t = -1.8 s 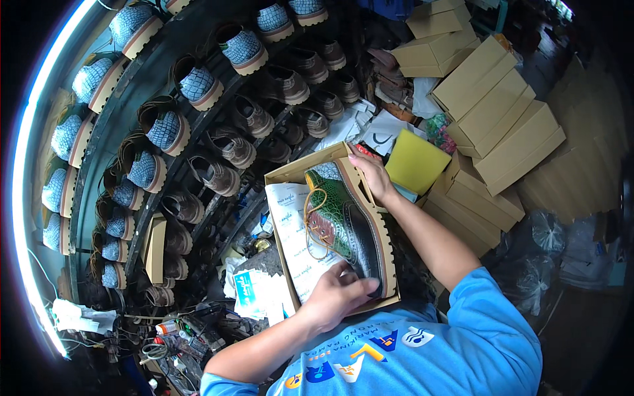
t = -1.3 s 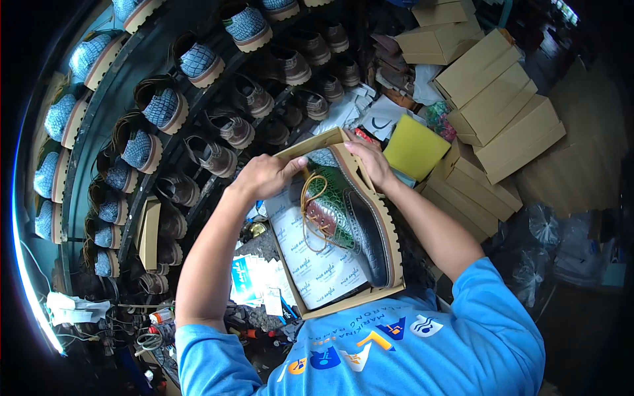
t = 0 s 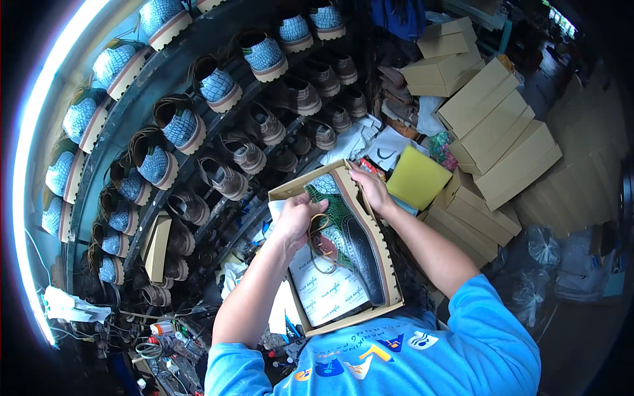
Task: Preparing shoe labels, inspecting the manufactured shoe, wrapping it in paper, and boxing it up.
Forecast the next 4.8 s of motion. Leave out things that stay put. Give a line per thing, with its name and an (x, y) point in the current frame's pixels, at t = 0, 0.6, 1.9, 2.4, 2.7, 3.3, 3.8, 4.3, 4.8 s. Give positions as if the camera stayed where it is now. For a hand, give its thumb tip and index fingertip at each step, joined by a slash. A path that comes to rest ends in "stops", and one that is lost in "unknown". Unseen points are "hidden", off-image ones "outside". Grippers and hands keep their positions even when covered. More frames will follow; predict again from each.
green, black and blue leather shoe: (347, 234) (345, 246) (329, 250) (333, 255) (338, 257) (329, 250) (329, 250) (329, 250) hidden
cardboard shoebox: (335, 247) (336, 253) (333, 247) (333, 247) (336, 246) (327, 253) (304, 281) stops
cardboard shoebox lid: (157, 247) (157, 247) (157, 247) (160, 245) (168, 261) (194, 317) (215, 279) (195, 309) (338, 242)
printed white tissue wrapping: (322, 282) (320, 279) (324, 255) (326, 250) (326, 251) (316, 258) (316, 258) (316, 258) hidden
left hand: (326, 199)/(329, 196) (323, 188)/(302, 203) (159, 229)/(146, 231) (146, 259)/(152, 257) (164, 291)/(166, 282) (234, 369)/(230, 353) (238, 335)/(254, 320) (215, 329)/(228, 315) (283, 235)/(284, 223)
right hand: (351, 171)/(348, 163) (383, 293)/(391, 236) (337, 165)/(335, 164) (341, 163)/(338, 159) (340, 166)/(338, 162) (323, 158)/(325, 145) (194, 245)/(190, 259) (229, 198)/(227, 193) (354, 171)/(344, 185)

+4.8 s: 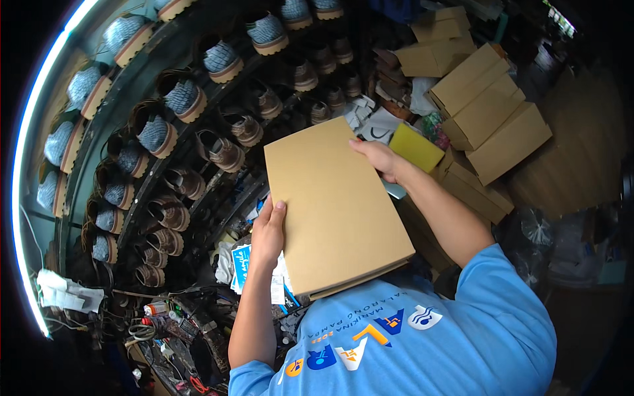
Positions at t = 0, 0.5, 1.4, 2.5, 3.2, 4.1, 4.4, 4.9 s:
cardboard shoebox: (352, 284) (300, 308) (139, 348) (80, 356) (68, 331) (52, 308) (47, 297) (49, 255)
cardboard shoebox lid: (335, 206) (337, 213) (111, 370) hidden (48, 303) hidden hidden (38, 235)
left hand: (280, 201)/(281, 191) (285, 234)/(285, 218) (133, 388)/(141, 390) unknown
right hand: (349, 140)/(339, 156) (379, 183)/(359, 177) outside/(116, 340) unknown

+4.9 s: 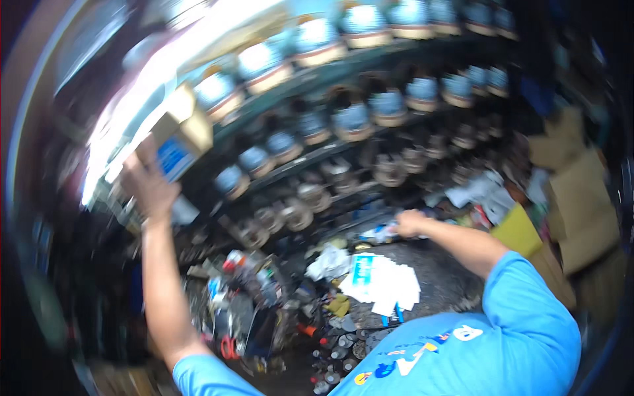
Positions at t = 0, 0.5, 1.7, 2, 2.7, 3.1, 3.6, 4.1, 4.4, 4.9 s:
cardboard shoebox: (176, 144) (157, 155) stops
cardboard shoebox lid: (163, 124) hidden hidden (154, 136) stops
second cardboard shoebox: hidden (562, 118) (536, 113) (564, 135) (578, 137) (510, 225) (492, 250) (464, 216) (475, 237) (479, 229)
second cardboard shoebox lid: hidden (570, 111) (544, 102) (565, 121) (579, 116) (511, 204) (485, 231) (495, 174) (356, 215) (316, 212)
right hand: (382, 232)/(396, 224) (378, 256)/(388, 248) (560, 102)/(571, 102) (564, 99)/(566, 99) unknown

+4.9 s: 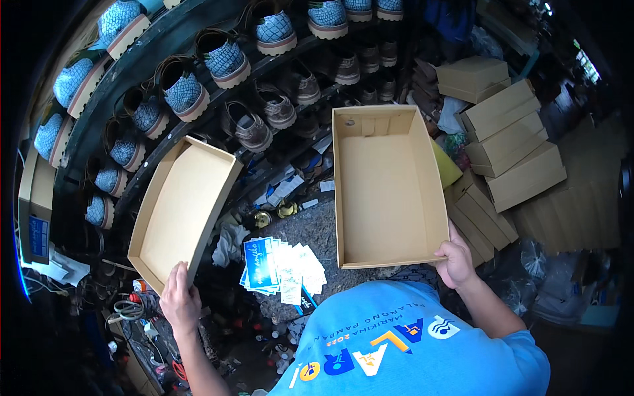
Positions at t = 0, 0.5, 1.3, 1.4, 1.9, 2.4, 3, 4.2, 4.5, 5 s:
second cardboard shoebox: (386, 186) (389, 189) (413, 201) (392, 196) (374, 203) (380, 201) stops
second cardboard shoebox lid: (183, 213) (147, 201) (146, 209) stops
blue nico angelo sticker label: (261, 263) (261, 263) (261, 266) (257, 268) (266, 283) (323, 232) (338, 227) (334, 196) (317, 213) (396, 265)
yellowish sticker backing paper: hidden hidden hidden hidden hidden hidden hidden (400, 126) (415, 142) hidden
left hand: (187, 289)/(182, 262) (160, 225)/(145, 206) (255, 253)/(241, 250) (242, 254)/(235, 253) (258, 269)/(252, 261) (375, 252)/(370, 234) (365, 248)/(356, 234) (261, 238)/(227, 203) (257, 252)/(231, 213) (340, 277)/(329, 233)
right hand: (439, 252)/(435, 210) (445, 232)/(433, 204) (376, 267)/(361, 230) (395, 267)/(374, 233) (379, 282)/(363, 253) (384, 246)/(376, 232) (375, 246)/(363, 230) (439, 131)/(431, 131) (411, 147)/(413, 135) (405, 309)/(398, 257)

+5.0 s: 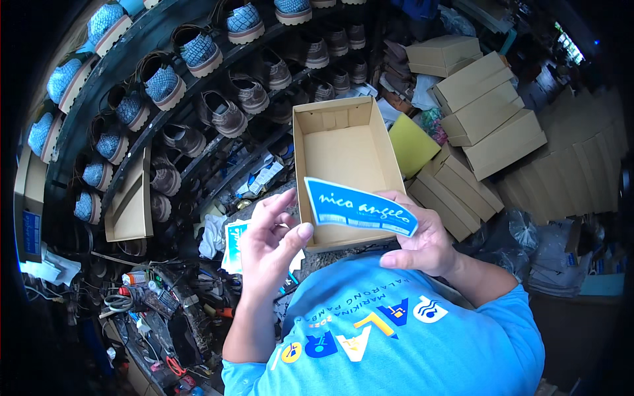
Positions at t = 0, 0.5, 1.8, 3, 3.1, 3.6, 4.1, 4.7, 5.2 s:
second cardboard shoebox: (347, 163) (347, 163) (338, 117) (335, 130) (327, 132) (318, 114) (306, 135) (352, 151) (406, 166)
blue nico angelo sticker label: (359, 210) (367, 284) (345, 125) (337, 138) (327, 139) (317, 117) (291, 136) (349, 221) hidden
yellowish sticker backing paper: hidden hidden hidden hidden (376, 87) (394, 70) (358, 85) hidden hidden
left hand: (309, 235)/(295, 193) (328, 292)/(322, 282) (314, 145)/(302, 145) (302, 148)/(288, 155) (295, 149)/(275, 151) (345, 206)/(305, 133) (390, 191)/(337, 119) (305, 242)/(294, 217) (267, 211)/(268, 208)
right hand: (381, 265)/(365, 210) (394, 274)/(380, 262) (382, 138)/(388, 137) (388, 103)/(400, 74) (371, 89)/(360, 82) (379, 68)/(381, 61) (353, 91)/(358, 80) (382, 226)/(388, 202) (426, 257)/(419, 244)

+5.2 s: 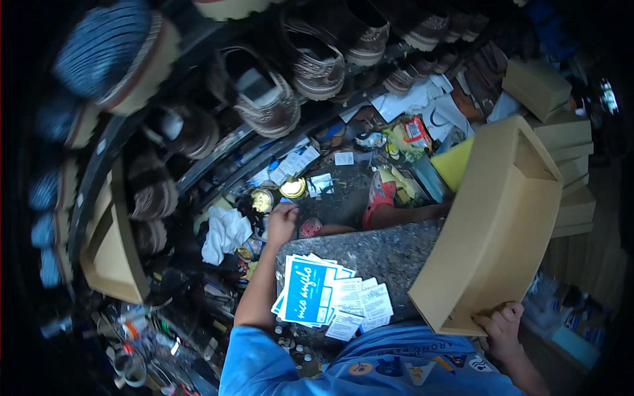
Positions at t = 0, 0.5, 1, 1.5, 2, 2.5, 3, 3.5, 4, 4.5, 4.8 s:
second cardboard shoebox: (490, 228) (499, 268) (492, 258) (459, 219) (461, 214) (435, 243) (460, 252) (472, 275) stops
blue nico angelo sticker label: hidden hidden hidden hidden hidden (421, 320) (427, 324) (435, 330) (443, 335) stops
small black and blue brand tag: hidden hidden (334, 159) (250, 233) (349, 355) (349, 355) (349, 355) (349, 355) (349, 355) (349, 355) hidden
left hand: (294, 212)/(295, 207) (333, 186)/(340, 181) (328, 182)/(336, 170) (246, 246)/(242, 238) (287, 329)/(267, 314) (320, 254)/(295, 241) unknown
right hand: (479, 332)/(479, 321) (461, 366)/(467, 354) (459, 363)/(464, 343) (470, 324)/(461, 313) (458, 304)/(456, 295) (447, 316)/(447, 309) (457, 326)/(465, 306) (518, 321)/(547, 293) unknown

